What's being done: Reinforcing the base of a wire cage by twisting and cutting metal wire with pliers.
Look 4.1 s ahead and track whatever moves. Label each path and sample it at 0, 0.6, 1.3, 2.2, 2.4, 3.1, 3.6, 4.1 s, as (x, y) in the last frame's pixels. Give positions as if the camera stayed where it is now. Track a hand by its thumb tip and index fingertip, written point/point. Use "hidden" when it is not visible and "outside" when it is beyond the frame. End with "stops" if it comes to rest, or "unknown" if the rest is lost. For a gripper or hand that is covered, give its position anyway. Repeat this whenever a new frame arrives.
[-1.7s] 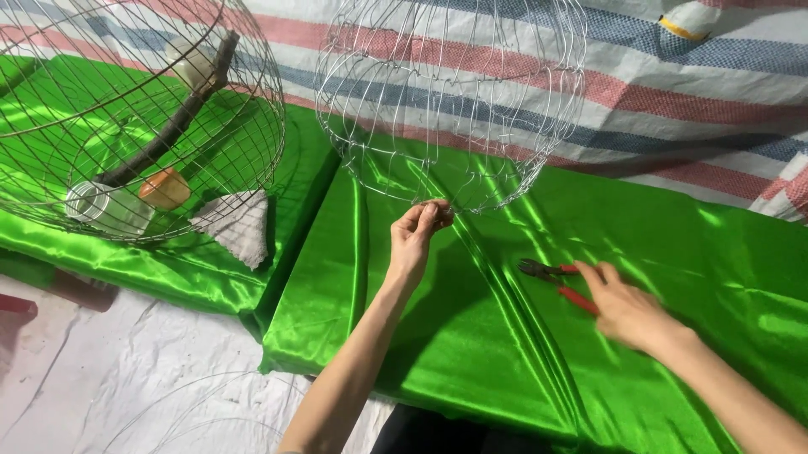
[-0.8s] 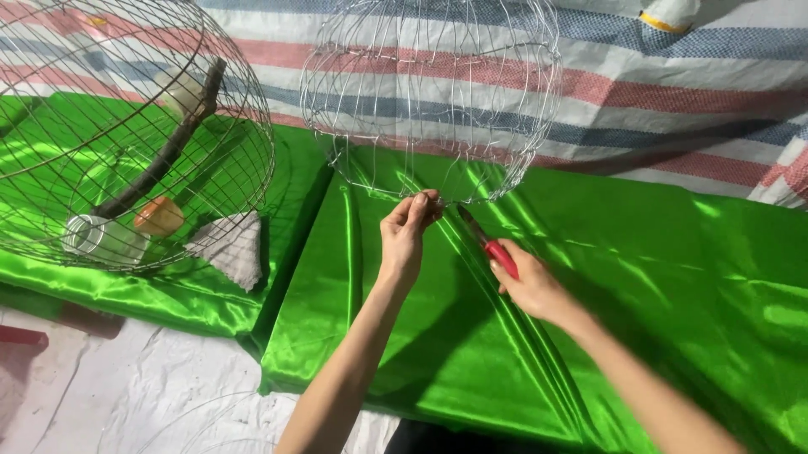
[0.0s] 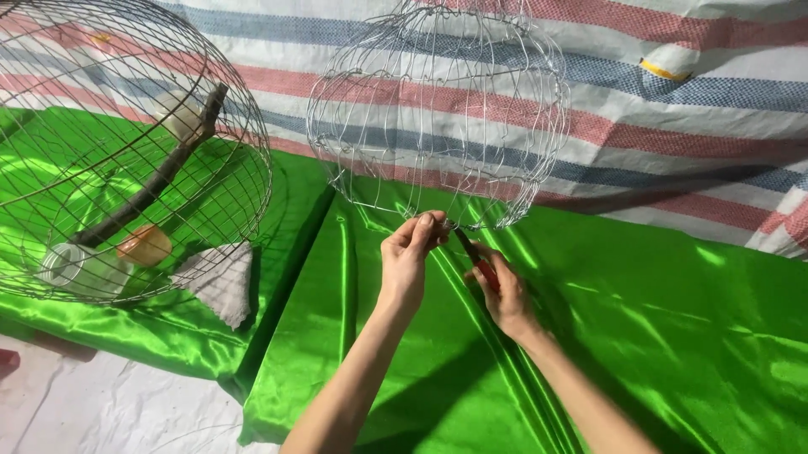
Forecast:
red-handled pliers: (475, 255) (469, 243) (458, 236) (493, 294) (494, 288) (481, 276) stops
right hand: (474, 268)/(469, 248) (472, 246)/(458, 246) (461, 232)/(444, 224) (481, 305)/(487, 309) (476, 293)/(478, 302) (469, 290)/(486, 299) (471, 288)/(487, 288) (473, 286)/(487, 292)

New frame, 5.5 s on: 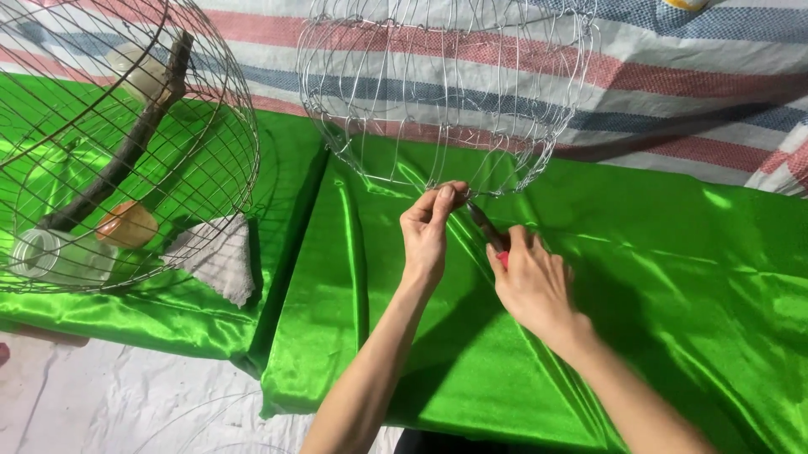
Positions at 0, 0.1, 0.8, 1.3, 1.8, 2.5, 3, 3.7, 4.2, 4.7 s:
red-handled pliers: (492, 237) (491, 235) (489, 233) (490, 235) (491, 228) (484, 209) (474, 197) (474, 206) (474, 212) (480, 213)
silver wire cage frame: (446, 68) (446, 70) (446, 67) (445, 66) (449, 65) (475, 47) (473, 47) (474, 60) (468, 56) (466, 52)
left hand: (449, 188)/(462, 186) (449, 187)/(461, 186) (449, 189)/(462, 188) (445, 192)/(458, 189) (447, 187)/(459, 185) (456, 174)/(469, 173) (455, 177)/(464, 173) (457, 186)/(466, 180) (454, 183)/(467, 178) (474, 187)/(465, 181)
right hand: (491, 249)/(506, 243) (492, 246)/(506, 240) (492, 246)/(504, 239) (491, 247)/(507, 238) (493, 241)/(494, 226) (477, 215)/(473, 202) (471, 201)/(464, 187) (465, 210)/(462, 198) (463, 218)/(471, 215) (474, 231)/(475, 232)

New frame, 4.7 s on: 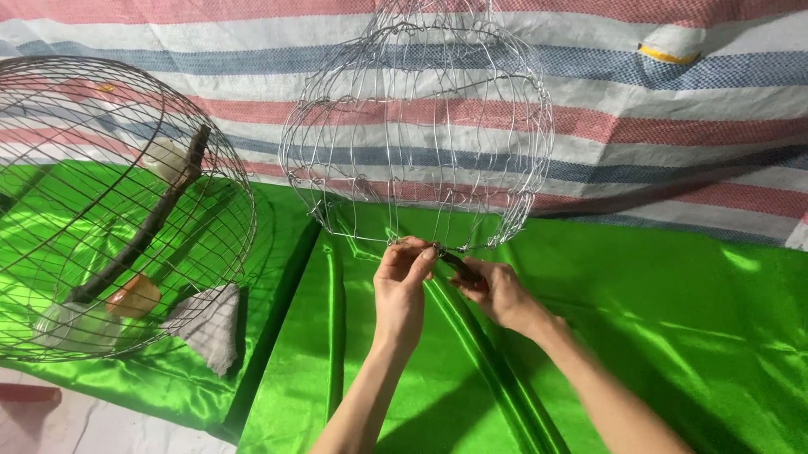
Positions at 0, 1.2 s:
red-handled pliers: (462, 269) (481, 294)
right hand: (456, 287)/(457, 288) (464, 307)/(477, 316)

